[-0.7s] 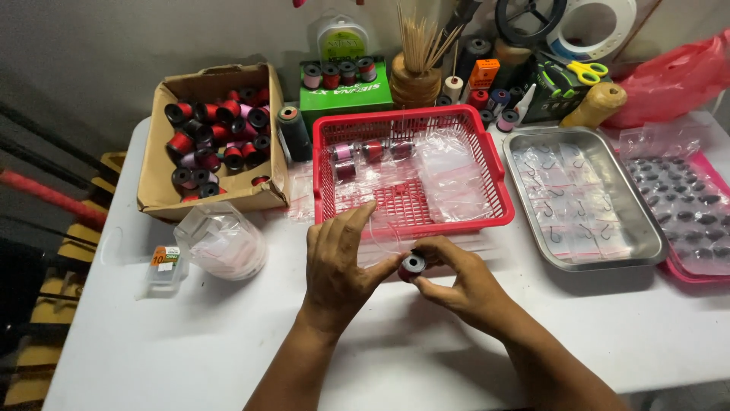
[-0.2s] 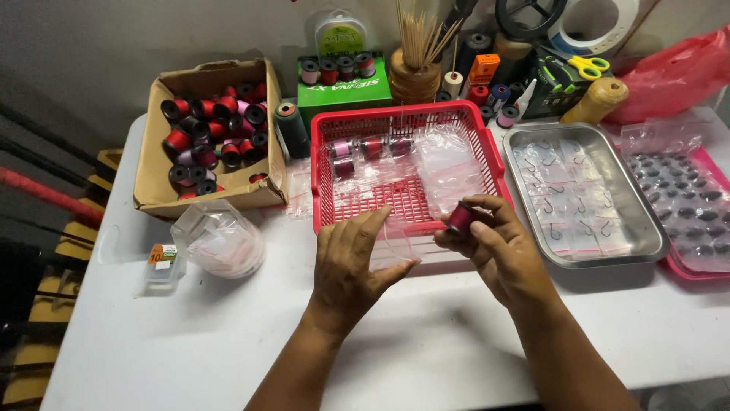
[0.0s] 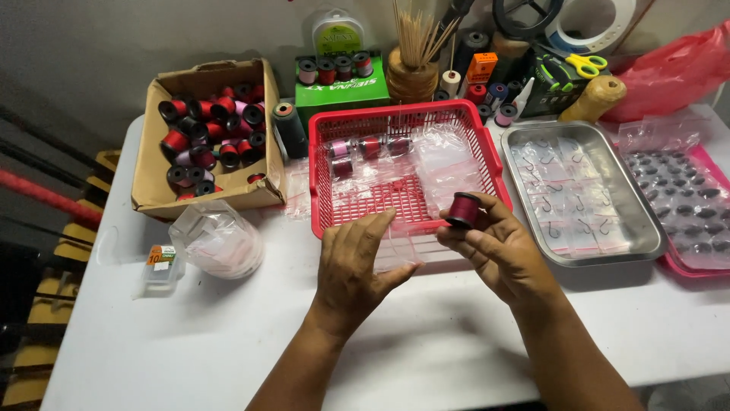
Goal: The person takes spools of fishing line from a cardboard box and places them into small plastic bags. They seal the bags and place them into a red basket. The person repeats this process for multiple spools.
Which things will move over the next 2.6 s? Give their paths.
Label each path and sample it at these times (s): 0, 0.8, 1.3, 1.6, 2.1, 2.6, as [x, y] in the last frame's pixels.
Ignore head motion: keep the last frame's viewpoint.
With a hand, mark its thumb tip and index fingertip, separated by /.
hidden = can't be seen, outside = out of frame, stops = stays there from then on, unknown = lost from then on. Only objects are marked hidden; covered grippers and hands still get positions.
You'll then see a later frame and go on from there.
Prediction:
dark red fishing line spool: [463, 210] [457, 240] [435, 251] [437, 248] [435, 258] [440, 250]
small clear plastic zip bag: [395, 248] [410, 261] [408, 265] [410, 267] [407, 265] [406, 261]
left hand: [421, 264]/[395, 210] [438, 284]/[415, 221] [436, 286]/[418, 230] [437, 286]/[418, 232] [431, 282]/[418, 232] [433, 279]/[417, 229]
right hand: [472, 234]/[468, 199] [482, 244]/[457, 218] [442, 270]/[435, 226] [446, 267]/[439, 226] [451, 274]/[442, 236] [447, 273]/[449, 232]

